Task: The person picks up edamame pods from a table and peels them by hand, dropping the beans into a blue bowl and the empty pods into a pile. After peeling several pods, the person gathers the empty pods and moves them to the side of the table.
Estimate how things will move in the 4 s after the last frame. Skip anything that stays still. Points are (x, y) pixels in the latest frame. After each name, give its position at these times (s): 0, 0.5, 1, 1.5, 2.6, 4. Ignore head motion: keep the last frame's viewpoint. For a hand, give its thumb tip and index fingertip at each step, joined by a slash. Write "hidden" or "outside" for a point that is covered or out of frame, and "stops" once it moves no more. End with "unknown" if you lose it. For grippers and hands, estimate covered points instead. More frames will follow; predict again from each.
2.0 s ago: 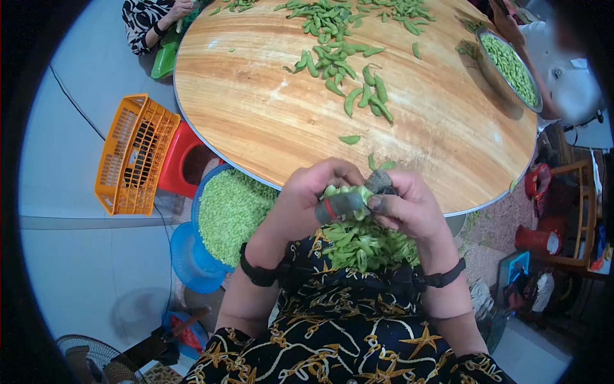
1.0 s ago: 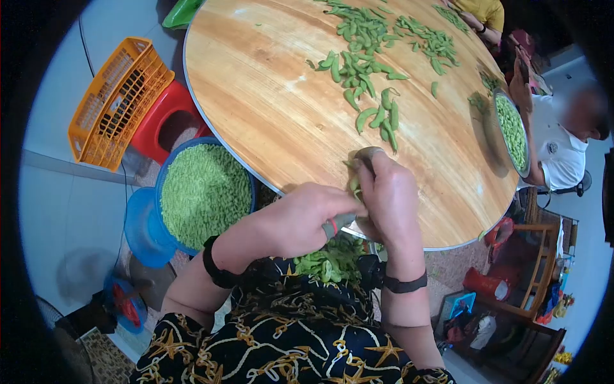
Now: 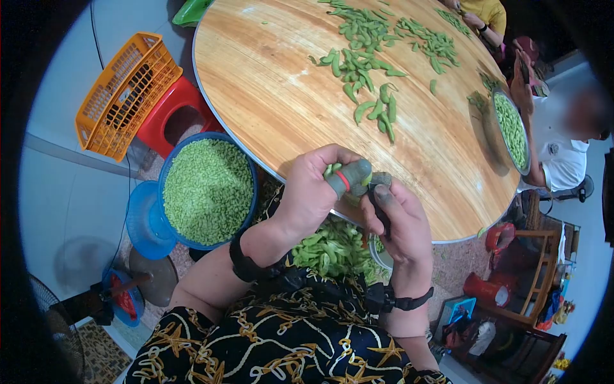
bunch of green edamame pods: (357, 65) (357, 65) (357, 65) (357, 65) (373, 101) (379, 111)
short green edamame pod: (366, 180) (367, 187) (369, 193) (355, 179) hidden hidden
left hand: (361, 167)/(363, 163) (367, 190)/(365, 183) (186, 164)/(188, 150) (214, 122)/(209, 106) (342, 239)/(378, 239) (401, 196)/(391, 198)
right hand: (379, 187)/(364, 197) (373, 193)/(366, 189) (374, 198)/(370, 199) (396, 143)/(394, 136) (389, 114)/(400, 97) (401, 214)/(392, 226)

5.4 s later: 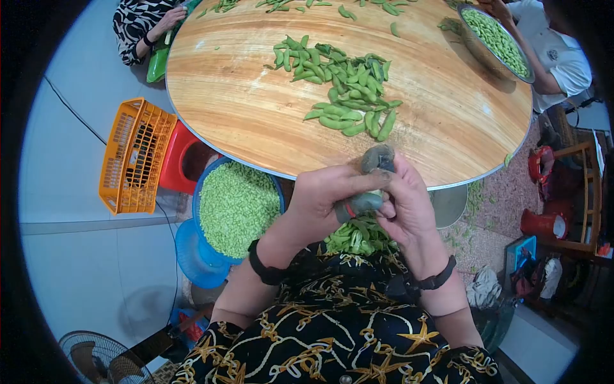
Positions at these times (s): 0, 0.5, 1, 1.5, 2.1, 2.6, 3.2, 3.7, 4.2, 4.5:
green edamame pod: (388, 125) (388, 125) (390, 117) (381, 159) (382, 162) hidden hidden hidden hidden hidden
green edamame pod: (375, 124) (375, 124) (375, 124) (392, 203) (378, 177) (366, 156) hidden hidden hidden hidden
green edamame pod: (368, 121) (368, 121) (368, 121) (368, 121) (368, 121) (368, 121) (376, 124) (382, 127) (356, 151) (351, 146)
handful of shelled green beans: hidden (349, 177) hidden hidden hidden hidden (350, 155) hidden hidden hidden
left hand: (371, 203)/(383, 160) (360, 186)/(369, 185) (330, 151)/(348, 150) (371, 139)/(375, 133) (382, 171)/(365, 164) (361, 135)/(367, 135) (366, 156)/(347, 98) (333, 117)/(353, 102) (343, 136)/(351, 128) (354, 159)/(357, 159)
right hand: (376, 168)/(371, 161) (388, 167)/(390, 157) (391, 141)/(406, 138) (395, 169)/(381, 175) (382, 174)/(370, 188) (375, 156)/(365, 168) (382, 128)/(380, 114) (390, 131)/(385, 127) (367, 149)/(355, 164) (363, 162)/(348, 171)

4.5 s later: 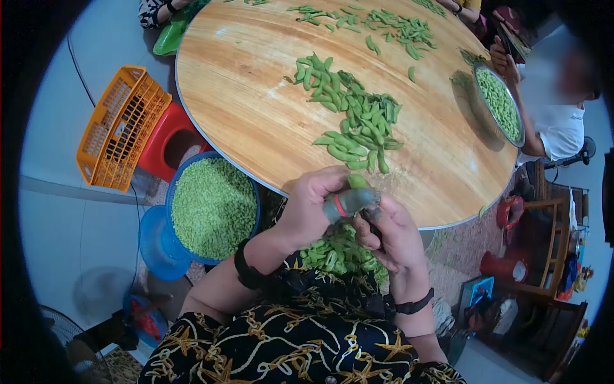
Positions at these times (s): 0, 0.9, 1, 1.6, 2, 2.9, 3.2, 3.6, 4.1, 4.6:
green edamame pod: (383, 160) (383, 160) (383, 160) (383, 160) (383, 160) (383, 160) (383, 168) (370, 186) (370, 211) hidden
left hand: (369, 200)/(368, 199) (353, 180)/(357, 164) (351, 182)/(355, 168) (372, 197)/(371, 186) (367, 228)/(374, 218) (343, 182)/(353, 181) (373, 182)/(378, 175) (373, 185)/(372, 186) (377, 212)/(373, 209) (339, 180)/(345, 176)
right hand: (370, 201)/(356, 207) (383, 186)/(380, 186) (395, 174)/(401, 170) (373, 196)/(375, 190) (372, 207)/(379, 203) (384, 210)/(389, 199) (395, 183)/(402, 178) (392, 206)/(385, 221) (384, 213)/(377, 221) (372, 190)/(376, 191)

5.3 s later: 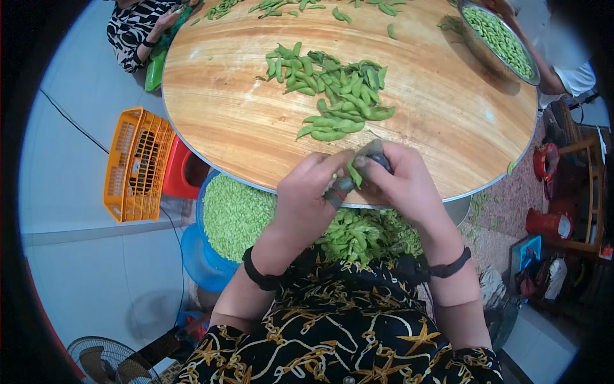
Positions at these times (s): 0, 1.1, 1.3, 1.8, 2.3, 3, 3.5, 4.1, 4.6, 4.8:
green edamame pod: (354, 173) (349, 192) (346, 197) (353, 175) (352, 184) (349, 196) hidden hidden hidden hidden
green edamame pod: hidden (326, 136) (326, 136) (326, 136) (326, 136) (326, 136) (326, 136) (326, 136) (367, 176) (363, 177)
handful of shelled green beans: hidden hidden hidden (335, 181) (330, 171) (277, 206) hidden hidden hidden hidden
left hand: (348, 179)/(346, 156) (336, 179)/(349, 181) (319, 180)/(336, 185) (355, 187)/(360, 180) (344, 168)/(345, 146) (298, 214)/(292, 202) (204, 202)/(201, 198) (327, 164)/(325, 146) (356, 166)/(353, 158) (355, 170)/(351, 165)
right hand: (360, 162)/(364, 167) (357, 201)/(344, 204) (360, 204)/(344, 204) (374, 188)/(365, 189) (373, 162)/(369, 160) (351, 173)/(344, 171) (358, 222)/(358, 218) (359, 135)/(366, 129) (381, 174)/(365, 184) (378, 180)/(363, 196)

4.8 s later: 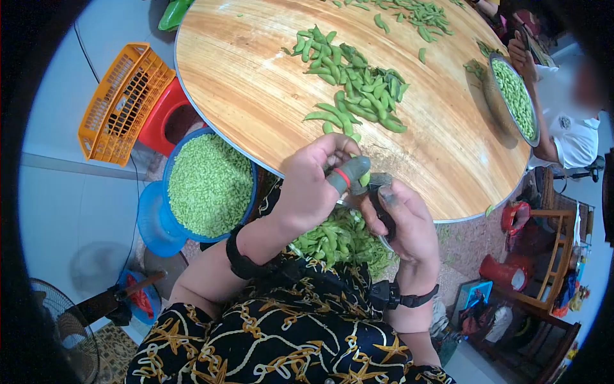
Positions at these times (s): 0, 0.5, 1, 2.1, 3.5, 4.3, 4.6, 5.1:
green edamame pod: (365, 178) (335, 211) (298, 156) hidden hidden hidden hidden hidden
green edamame pod: hidden (343, 144) (341, 139) (362, 184) hidden hidden hidden hidden
left hand: (365, 167)/(361, 162) (321, 195)/(330, 203) (300, 172)/(308, 156) (362, 167)/(365, 161) (346, 162)/(354, 149) (352, 164)/(350, 159) (364, 178)/(378, 147) (363, 180)/(362, 169)
right hand: (384, 184)/(363, 195) (348, 205)/(332, 210) (331, 158)/(332, 152) (368, 187)/(362, 186) (358, 172)/(363, 171) (373, 166)/(373, 155) (376, 160)/(380, 153) (384, 156)/(381, 148)

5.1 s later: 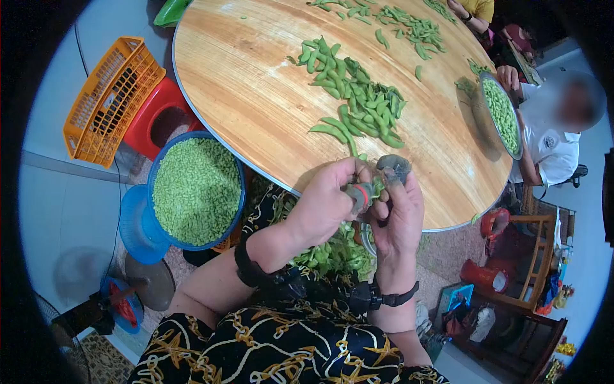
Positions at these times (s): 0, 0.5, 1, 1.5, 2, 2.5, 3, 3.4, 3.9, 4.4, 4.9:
green edamame pod: (342, 132) (342, 132) (342, 132) (349, 154) (356, 179) (352, 184) (360, 173) (356, 193) (360, 201) (364, 210) hidden
handful of shelled green beans: hidden hidden hidden (335, 178) (328, 178) (332, 192) (333, 184) (329, 182) (324, 181) (319, 180) hidden
left hand: (371, 195)/(371, 184) (315, 164)/(324, 153) (329, 155)/(342, 137) (351, 182)/(356, 168) (361, 180)/(355, 177) (365, 206)/(358, 195) (353, 188)/(358, 165) (355, 181)/(360, 167) (358, 215)/(370, 202) (325, 178)/(334, 178) (172, 164)/(169, 156)
right hand: (390, 172)/(387, 164) (373, 184)/(375, 164) (357, 200)/(367, 189) (379, 174)/(375, 173) (379, 201)/(363, 206) (365, 207)/(353, 204) (371, 182)/(367, 179) (373, 183)/(371, 179) (380, 190)/(372, 189) (382, 191)/(377, 195) (338, 144)/(349, 144)

